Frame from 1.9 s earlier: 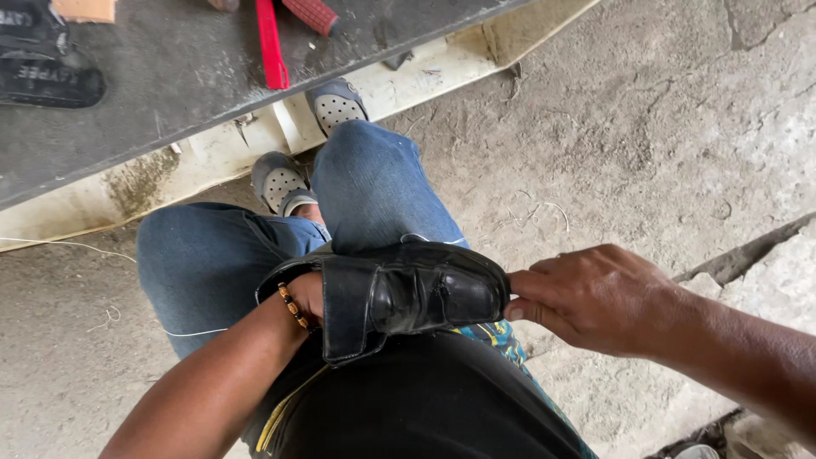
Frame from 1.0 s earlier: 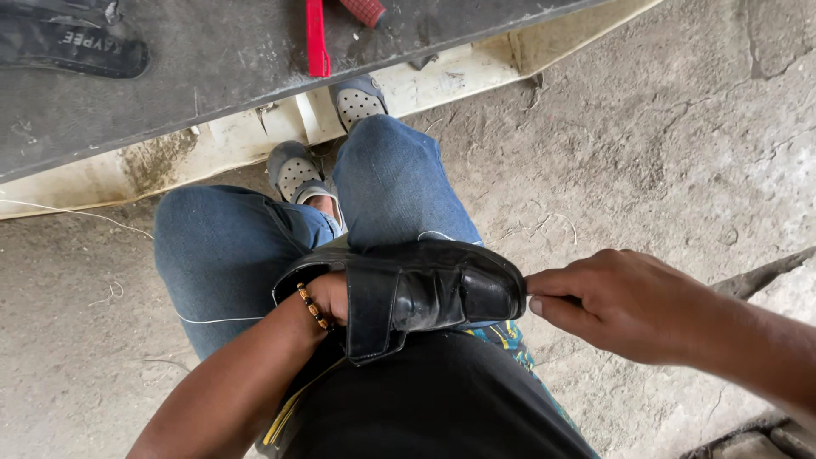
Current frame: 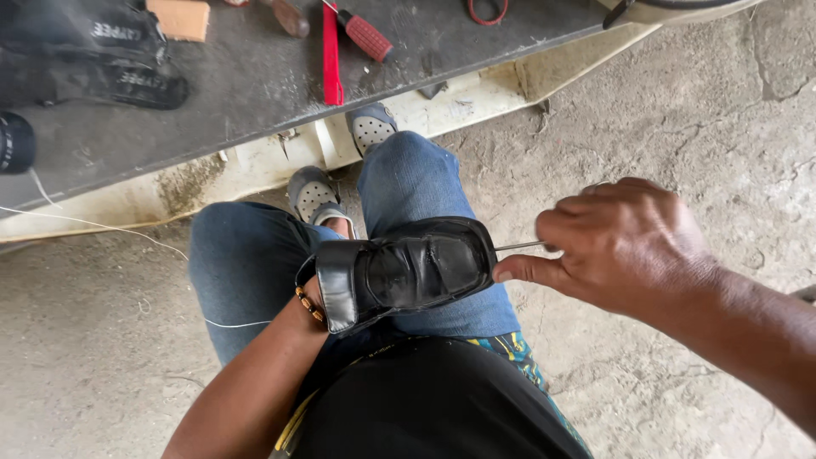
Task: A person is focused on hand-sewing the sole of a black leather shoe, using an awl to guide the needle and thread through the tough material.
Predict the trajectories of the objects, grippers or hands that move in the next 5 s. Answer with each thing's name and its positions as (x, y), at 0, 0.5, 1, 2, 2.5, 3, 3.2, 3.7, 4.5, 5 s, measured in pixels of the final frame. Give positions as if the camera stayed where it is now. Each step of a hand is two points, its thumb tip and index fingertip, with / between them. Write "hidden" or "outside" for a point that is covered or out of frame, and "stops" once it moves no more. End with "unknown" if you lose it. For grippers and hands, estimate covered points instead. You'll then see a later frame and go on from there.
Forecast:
black leather strap shoe: (402, 270) (393, 293) (411, 295) (411, 295) (411, 295) (411, 295) (411, 295) (404, 291) (391, 289) (410, 277)
stitching awl: (529, 246) (697, 273) (509, 273) (526, 285) (524, 296) (515, 289) (511, 286) (502, 278) (603, 236) (534, 273)
white sewing thread: (236, 324) (230, 322) (245, 285) (296, 296) (287, 291) (294, 299) (272, 304) (257, 278) (239, 274) (239, 274)
left hand: (338, 216)/(392, 254) (364, 263)/(362, 267) (194, 298)/(196, 277) (300, 317)/(304, 308) (281, 312)/(287, 304) (281, 324)/(277, 324) (233, 349)/(233, 361) (308, 321)/(304, 316) (307, 296)/(276, 268) (460, 315)/(482, 220)
right hand: (503, 278)/(572, 263) (638, 337)/(636, 340) (516, 292)/(499, 273) (534, 307)/(521, 297) (540, 316)/(523, 303) (757, 309)/(731, 289) (525, 300)/(506, 256) (468, 332)/(503, 274) (602, 255)/(577, 227) (550, 303)/(512, 285)

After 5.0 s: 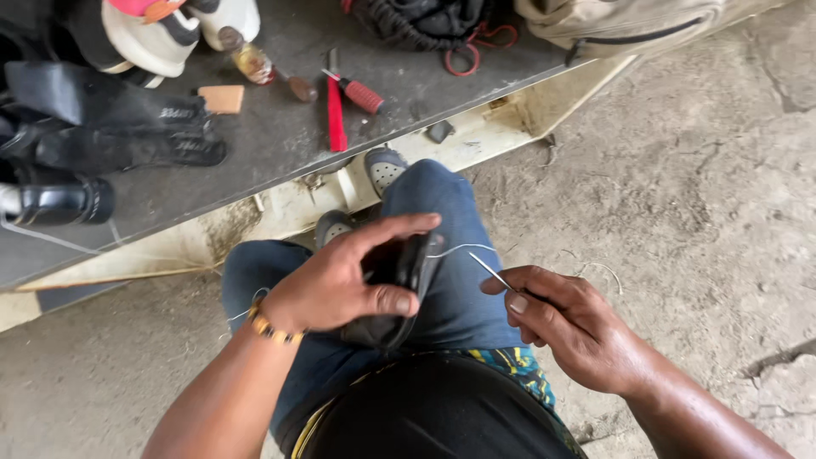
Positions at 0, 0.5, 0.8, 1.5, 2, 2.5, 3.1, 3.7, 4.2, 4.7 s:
black leather strap shoe: (393, 291) (378, 289) (379, 287) (409, 276) (411, 256) (409, 258) (412, 257) (413, 300) (416, 305) (407, 304)
stitching awl: (500, 279) (465, 270) (463, 272) (472, 272) (479, 270) (476, 269) (509, 267) (534, 270) (548, 282) (543, 277)
white sewing thread: (245, 310) (245, 310) (245, 310) (245, 310) (245, 310) (245, 310) (245, 310) (309, 321) (317, 327) (323, 332)
left hand: (422, 313)/(437, 231) (404, 275)/(432, 221) (403, 274)/(432, 221) (449, 283)/(464, 229) (464, 274)/(464, 219) (464, 277)/(466, 227) (446, 283)/(446, 222) (254, 334)/(278, 326) (336, 336)/(348, 309) (269, 325)/(273, 318)
right hand: (514, 304)/(484, 293) (480, 297)/(458, 264) (477, 297)/(455, 268) (523, 297)/(474, 270) (518, 283)/(480, 275) (509, 286)/(479, 273) (507, 284)/(497, 278) (524, 288)/(517, 273) (545, 307)/(528, 285) (542, 298)/(528, 285)

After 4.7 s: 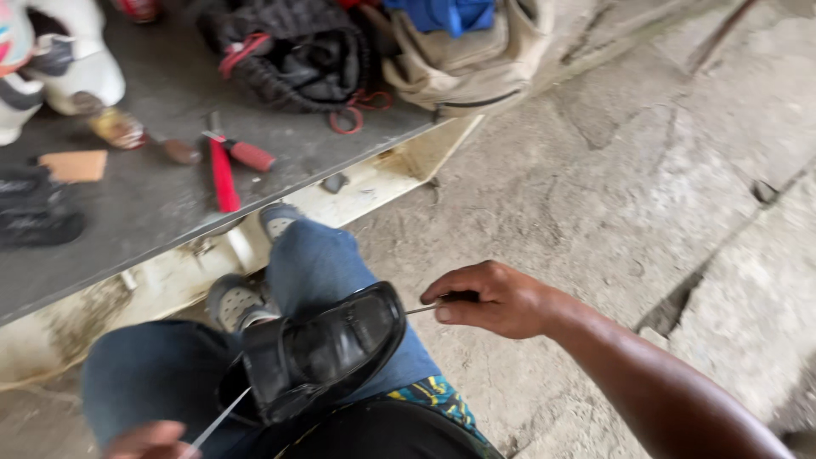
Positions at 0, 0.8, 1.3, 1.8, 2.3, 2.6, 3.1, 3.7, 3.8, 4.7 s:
black leather strap shoe: (319, 354) (325, 359) (334, 360) (352, 365) (333, 353) (316, 346) (291, 359) stops
stitching awl: (440, 303) (429, 317) (435, 319) (423, 319) (401, 310) (388, 304) (437, 323) (381, 318) (381, 310) (389, 324)
white sewing thread: (223, 416) (85, 458) outside outside outside outside outside (154, 405) (157, 406) (360, 327)
left hand: (150, 424)/(155, 415) (377, 392)/(373, 398) (251, 386)/(283, 415) outside/(352, 401) (264, 334)/(340, 338) (254, 317)/(339, 318) (284, 367)/(295, 355) (70, 454)/(63, 426) (83, 448)/(70, 422) (213, 431)/(217, 402)
right hand: (442, 322)/(429, 313) (437, 325)/(409, 320) (443, 336)/(424, 319) (425, 329)/(417, 328) (409, 314)/(419, 316) (388, 331)/(420, 311) (443, 302)/(440, 334) (392, 335)/(378, 324) (390, 321)/(381, 313) (401, 334)/(385, 327)

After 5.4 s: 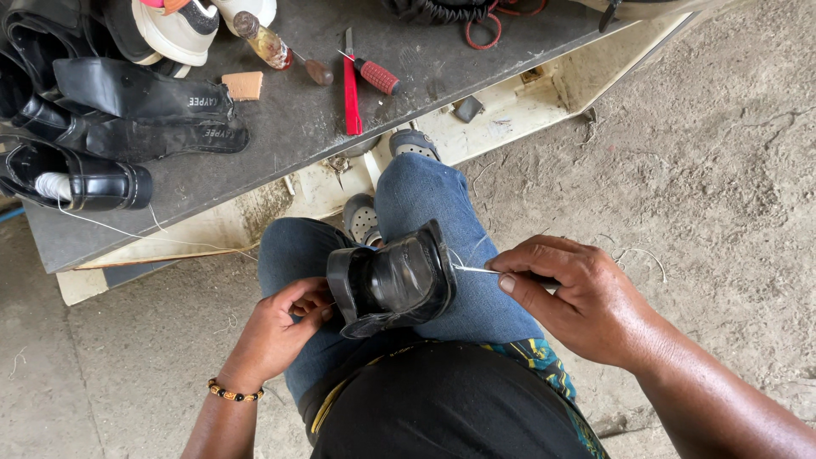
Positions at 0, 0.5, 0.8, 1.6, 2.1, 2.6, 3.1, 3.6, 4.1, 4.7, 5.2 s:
black leather strap shoe: (391, 283) (391, 283) (391, 283) (391, 279) (391, 277) (375, 261) (382, 240) (382, 235) (403, 242) (421, 230) (425, 234)
stitching awl: (492, 272) (487, 254) (485, 243) (478, 263) (556, 236) (542, 240) (469, 199) (458, 196) (465, 199) (479, 216) (482, 221)
white sewing thread: (465, 264) (325, 309) (287, 326) (314, 310) (305, 170) stops
left hand: (331, 318)/(335, 297) (327, 330)/(318, 334) (255, 353)/(257, 355) (298, 325)/(264, 356) (324, 298)/(301, 258) (412, 250)/(412, 151) (409, 204)/(431, 150) (404, 201)/(431, 149) (430, 205)/(451, 160) (451, 202)/(456, 158) (460, 212)/(457, 159)

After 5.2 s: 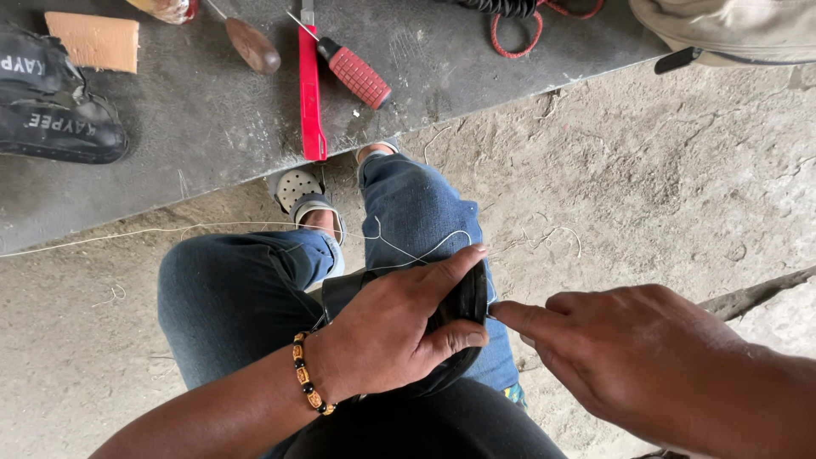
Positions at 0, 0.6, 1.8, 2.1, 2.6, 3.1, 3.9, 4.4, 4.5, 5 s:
black leather strap shoe: (421, 325) (421, 332) (400, 357) (399, 363) (396, 380) (395, 383) (425, 325) (424, 346) (424, 340) (426, 365)
stitching awl: (491, 316) hidden (558, 316) (561, 318) (556, 333) (551, 325) (539, 327) (539, 340) (538, 343) (539, 356)
white sewing thread: (300, 226) (300, 226) (232, 347) (274, 349) (278, 396) outside (232, 343) (238, 357) (240, 348) (240, 363)
left hand: (486, 341)/(479, 254) (490, 351)/(485, 256) (163, 409)/(168, 414) (257, 395)/(263, 380) (240, 439)/(237, 415) outside (386, 323)/(417, 319) (414, 350)/(440, 331) (380, 317)/(410, 304) (332, 317)/(404, 293)
right hand: (543, 359)/(500, 320) (519, 346)/(520, 334) (538, 337)/(537, 326) (541, 343)/(539, 325) (535, 351)/(539, 342) (538, 346)/(531, 331) (533, 355)/(559, 354) (524, 378)/(578, 362) (523, 382)/(581, 363) (522, 396)/(580, 377)

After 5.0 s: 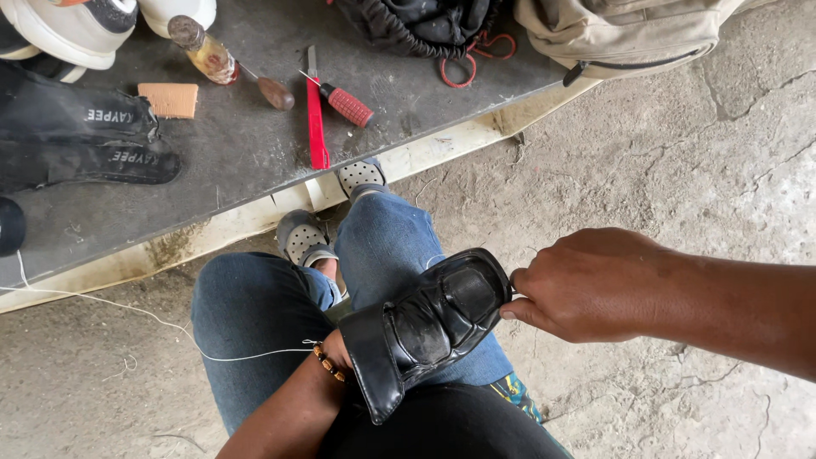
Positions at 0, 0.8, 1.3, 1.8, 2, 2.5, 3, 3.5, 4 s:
black leather strap shoe: (425, 329) (385, 313) (377, 317) (367, 314) stops
stitching awl: (514, 289) (495, 260) (667, 242) (466, 253) (465, 250) (469, 260) (464, 259) (459, 257) (455, 256)
white sewing thread: (259, 354) (257, 354) (233, 370) (246, 333) (259, 333) (233, 350) (228, 356) (287, 383) (267, 351)
left hand: (340, 301)/(403, 287) (343, 345)/(340, 288) (359, 286)/(392, 291) (189, 354)/(192, 337) (229, 348)/(221, 317) (304, 358)/(308, 334) (306, 366)/(303, 371) (241, 396)/(241, 400) (249, 363)/(221, 406)
right hand: (504, 321)/(552, 305) (472, 291)/(535, 279) (674, 268)/(638, 310) (477, 268)/(465, 261) (481, 264)/(465, 252) (496, 276)/(476, 265) (669, 319)/(695, 307) (559, 296)/(552, 321) (424, 295)/(476, 272)

